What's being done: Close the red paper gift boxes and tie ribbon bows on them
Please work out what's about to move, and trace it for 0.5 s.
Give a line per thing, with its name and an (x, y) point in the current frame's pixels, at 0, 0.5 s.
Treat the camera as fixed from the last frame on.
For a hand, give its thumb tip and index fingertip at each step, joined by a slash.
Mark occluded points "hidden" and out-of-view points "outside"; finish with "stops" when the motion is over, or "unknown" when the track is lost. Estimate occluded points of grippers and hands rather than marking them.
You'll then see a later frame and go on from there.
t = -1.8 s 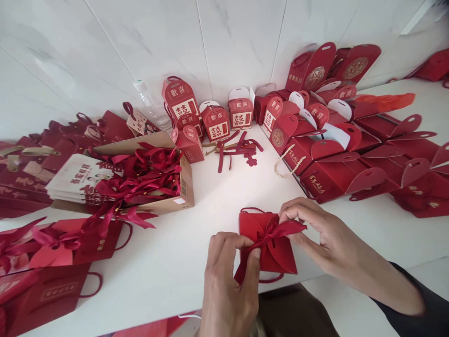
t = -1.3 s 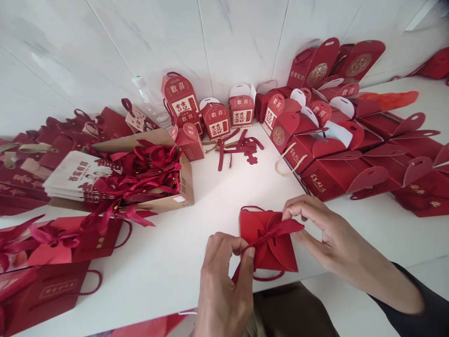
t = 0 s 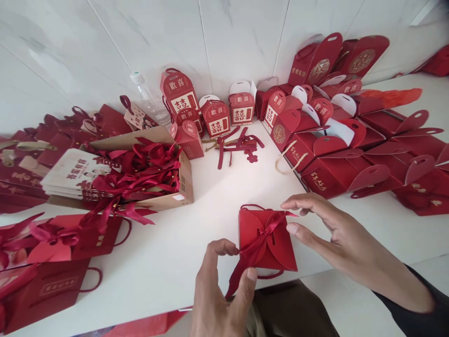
left hand: (244, 260)/(235, 252) (237, 260)/(236, 266)
right hand: (289, 219)/(284, 210) (291, 212)/(290, 218)

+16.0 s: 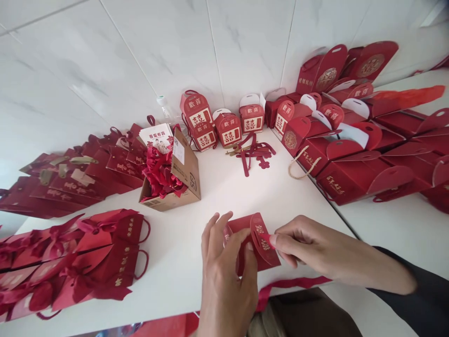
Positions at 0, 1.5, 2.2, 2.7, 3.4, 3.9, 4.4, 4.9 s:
red gift box with gold-lettered rounded flaps: (253, 243) (245, 246) (237, 252) (235, 252) (241, 251) (248, 247) (250, 243) (250, 243)
crimson satin ribbon: (295, 283) (256, 239) (229, 251) (226, 251) (225, 245) (217, 252) (248, 246) (251, 244)
left hand: (239, 246)/(252, 232) (222, 250)/(211, 235) (217, 252)/(212, 240) (216, 252)/(211, 239) (217, 241)/(223, 251) (155, 255)/(156, 262) (209, 260)/(218, 258) (209, 234)/(211, 238)
right hand: (268, 236)/(299, 266) (242, 233)/(247, 246) (230, 241)/(240, 258) (229, 241)/(240, 258) (228, 235)/(230, 247) (270, 243)/(264, 213) (280, 253)/(284, 264) (284, 236)/(288, 248)

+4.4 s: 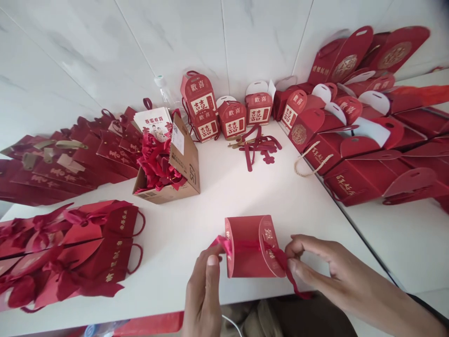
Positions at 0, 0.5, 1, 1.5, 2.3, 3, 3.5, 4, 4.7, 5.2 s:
red gift box with gold-lettered rounded flaps: (253, 246) (253, 246) (253, 246) (279, 263) (285, 269) (286, 263) (284, 261) (280, 258) stops
crimson satin ribbon: (250, 246) (256, 246) (258, 245) (272, 250) (263, 235) (257, 239) (263, 238) (268, 244) (276, 252) (275, 254)
left hand: (208, 261)/(217, 258) (210, 234)/(211, 238) (217, 237)/(224, 224) (241, 233)/(250, 233) (259, 233)/(269, 258) (263, 244)/(274, 235) (263, 243)/(273, 235) (260, 251)/(269, 248) (227, 253)/(236, 254) (242, 264)/(255, 251)
right hand: (287, 256)/(288, 266) (294, 240)/(295, 251) (297, 249)/(304, 261) (308, 220)/(304, 224) (283, 230)/(259, 211) (280, 230)/(264, 234) (276, 231)/(279, 242) (289, 238)/(304, 252) (309, 230)/(320, 239) (303, 235)/(298, 236)

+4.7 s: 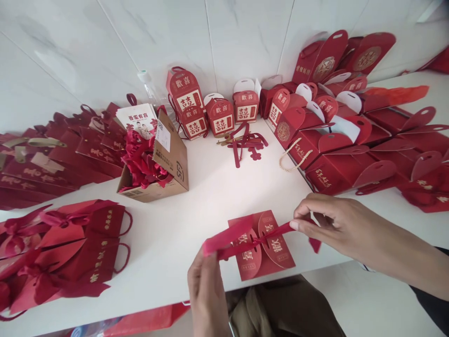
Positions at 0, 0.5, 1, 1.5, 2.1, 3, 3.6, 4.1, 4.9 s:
crimson satin ribbon: (257, 241) (256, 243) (256, 244) (257, 245) (259, 246) (258, 243) (256, 244) (255, 242) (248, 246)
left hand: (211, 245)/(221, 246) (224, 254)/(238, 241) (219, 252)/(227, 255) (205, 256)/(212, 240) (213, 248)/(202, 227) (218, 230)/(221, 230) (218, 249)/(228, 249) (230, 245)/(234, 250) (242, 247)/(242, 241)
right hand: (287, 219)/(298, 228) (282, 224)/(279, 225) (286, 222)/(289, 233) (291, 225)/(286, 226) (290, 229)/(285, 230) (282, 231)/(278, 233) (279, 240)/(276, 234) (269, 241)/(259, 219) (256, 243)/(248, 250)

